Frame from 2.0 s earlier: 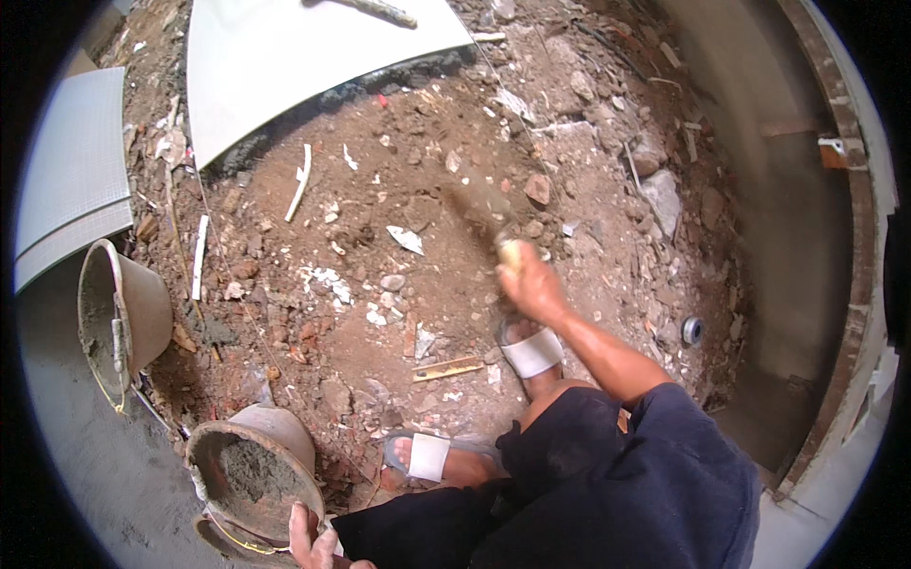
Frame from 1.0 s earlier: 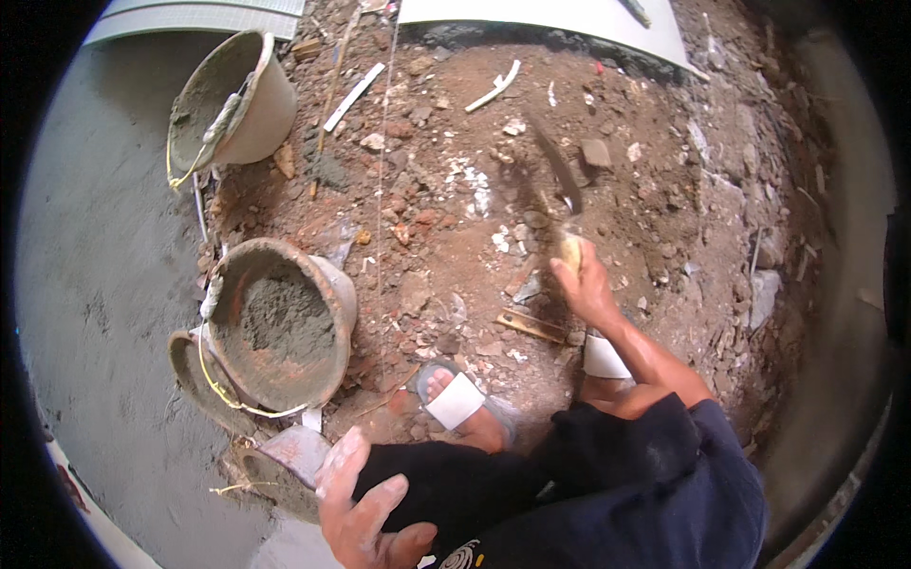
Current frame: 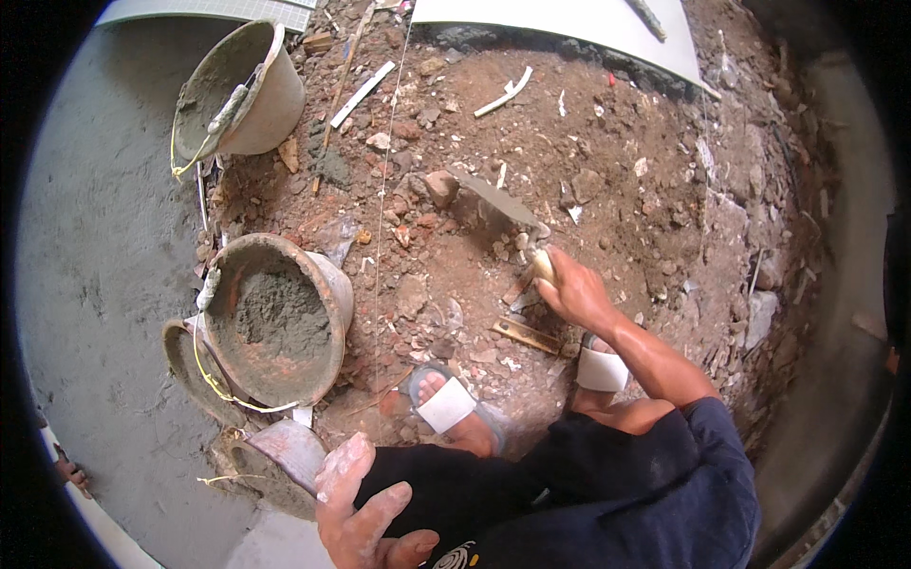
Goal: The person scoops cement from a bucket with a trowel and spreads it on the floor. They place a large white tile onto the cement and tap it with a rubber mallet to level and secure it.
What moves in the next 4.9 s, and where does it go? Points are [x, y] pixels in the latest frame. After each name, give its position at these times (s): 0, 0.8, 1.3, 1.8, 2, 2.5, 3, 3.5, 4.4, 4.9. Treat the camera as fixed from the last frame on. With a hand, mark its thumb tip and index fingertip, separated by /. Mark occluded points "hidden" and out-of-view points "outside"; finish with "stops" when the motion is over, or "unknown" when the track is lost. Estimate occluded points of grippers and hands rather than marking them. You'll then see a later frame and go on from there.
steel trowel with wooden handle: [512, 220] [573, 281] [591, 269] [614, 238] [627, 249] [625, 274] stops
orange cement-stained bucket: [278, 320] [278, 320] [278, 320] [278, 320] [293, 308] [271, 323] [436, 509] [689, 192] [578, 133] [636, 148]
thin curved white plastic strip: [501, 176] [503, 197] [504, 158] [504, 158] [504, 158] [504, 158] [504, 158] hidden hidden hidden
left hand: [444, 532]/[400, 470] [499, 218]/[473, 225] [486, 213]/[462, 197] [257, 409]/[221, 423] [248, 395]/[246, 400] [183, 409]/[205, 417] unknown
right hand: [539, 284]/[547, 254] [575, 352]/[586, 327] [588, 340]/[598, 316] [619, 296]/[629, 273] [639, 314]/[651, 292] [528, 261]/[529, 249] [491, 301]/[474, 317] [682, 207]/[665, 196] [654, 61]/[673, 58] [740, 129]/[727, 127]

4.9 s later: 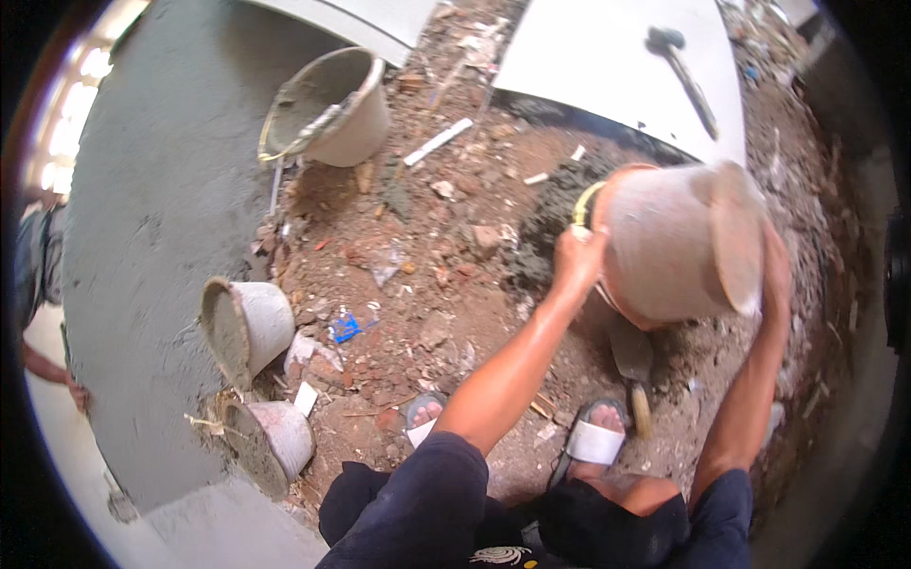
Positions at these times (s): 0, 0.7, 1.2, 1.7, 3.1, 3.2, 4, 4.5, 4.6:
steel trowel with wooden handle: [635, 367] [635, 367] [635, 356] [645, 349] hidden hidden hidden [684, 438] [684, 438]
orange cement-stained bucket: [672, 242] [195, 252] hidden hidden hidden hidden hidden hidden hidden
white cement bucket with wire handle: [248, 327] [248, 327] [248, 327] [248, 327] [236, 334] [235, 335] [222, 387] [570, 358] [614, 326]
left hand: [604, 224]/[600, 245] [92, 322]/[100, 308] unknown
right hand: [769, 233]/[759, 230] [625, 252]/[591, 232] [651, 387]/[666, 377] [647, 401]/[659, 391] [273, 273]/[279, 242] [240, 292]/[242, 254] [176, 364]/[203, 348] [601, 341]/[619, 296] [625, 327]/[641, 277]

